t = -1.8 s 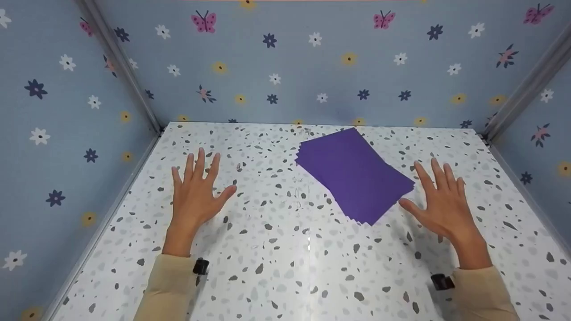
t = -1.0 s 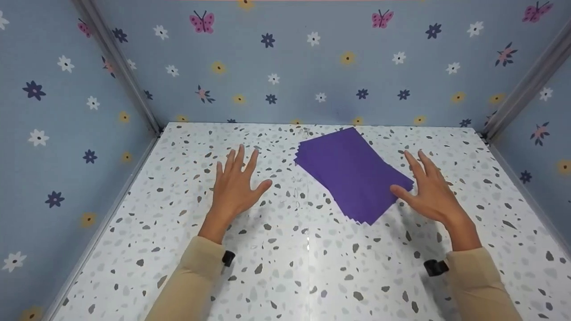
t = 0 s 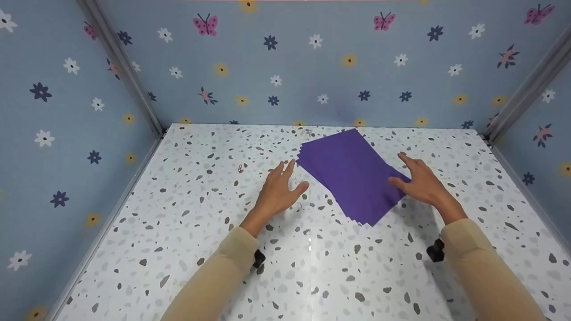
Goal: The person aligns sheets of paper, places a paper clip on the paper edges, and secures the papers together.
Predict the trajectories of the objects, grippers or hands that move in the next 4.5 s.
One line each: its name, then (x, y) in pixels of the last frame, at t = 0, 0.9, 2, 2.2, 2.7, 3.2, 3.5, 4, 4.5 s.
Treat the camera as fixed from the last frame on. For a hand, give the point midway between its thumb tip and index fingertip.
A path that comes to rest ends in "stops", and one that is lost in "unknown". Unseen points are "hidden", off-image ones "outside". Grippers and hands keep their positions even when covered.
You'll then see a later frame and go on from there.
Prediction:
stack of purple paper sheets: (356, 175) (356, 175) (352, 175) (351, 175) (347, 178) (343, 179) (340, 180) (335, 182) (330, 185)
left hand: (293, 166) (298, 164) (306, 165) (306, 165) (302, 165) (300, 164) (297, 164) (293, 164) (291, 163)
right hand: (387, 161) (384, 167) (379, 174) (379, 175) (375, 180) (371, 182) (367, 185) (362, 191) (356, 196)

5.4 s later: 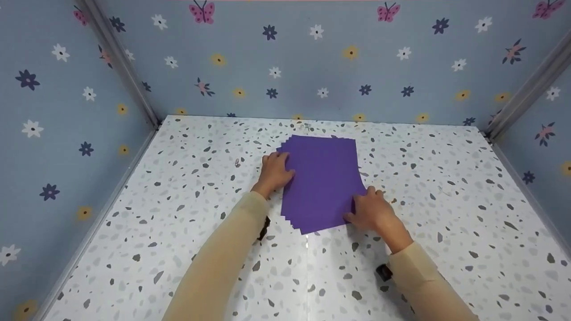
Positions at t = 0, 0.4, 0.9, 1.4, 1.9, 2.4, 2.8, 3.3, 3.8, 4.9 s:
left hand: (284, 157) (284, 157) (284, 156) (284, 156) (282, 156) (274, 158) (272, 159) (270, 158) (271, 161) (274, 161)
right hand: (344, 202) (340, 205) (336, 210) (333, 212) (339, 198) (357, 186) (364, 176) (368, 168) (368, 166) (362, 165)

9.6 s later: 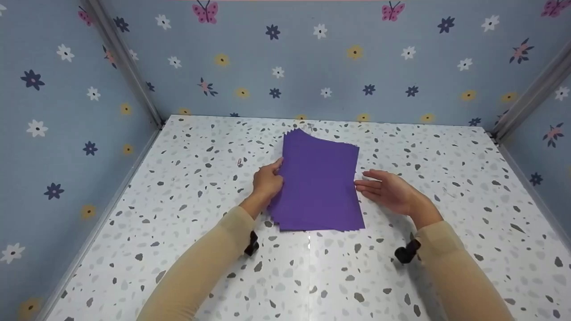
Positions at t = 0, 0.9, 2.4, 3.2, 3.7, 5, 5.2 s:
stack of purple paper sheets: (319, 181) (318, 179) (324, 172) (325, 163) (323, 160) (325, 155) (324, 153)
left hand: (274, 164) (275, 165) (279, 158) (277, 150) (277, 148) (277, 145) (276, 143)

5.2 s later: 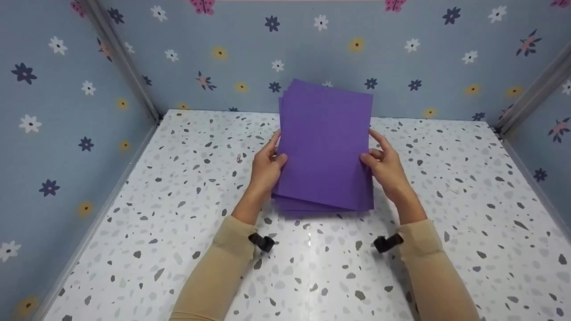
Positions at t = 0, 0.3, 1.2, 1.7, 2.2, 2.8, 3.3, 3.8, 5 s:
stack of purple paper sheets: (325, 149) (326, 145) (327, 138) (327, 137) (328, 132) (329, 129) (329, 127) (329, 128) (329, 134)
left hand: (276, 138) (276, 136) (275, 133) stops
right hand: (359, 138) (360, 135) (362, 133) (363, 131) (364, 129) stops

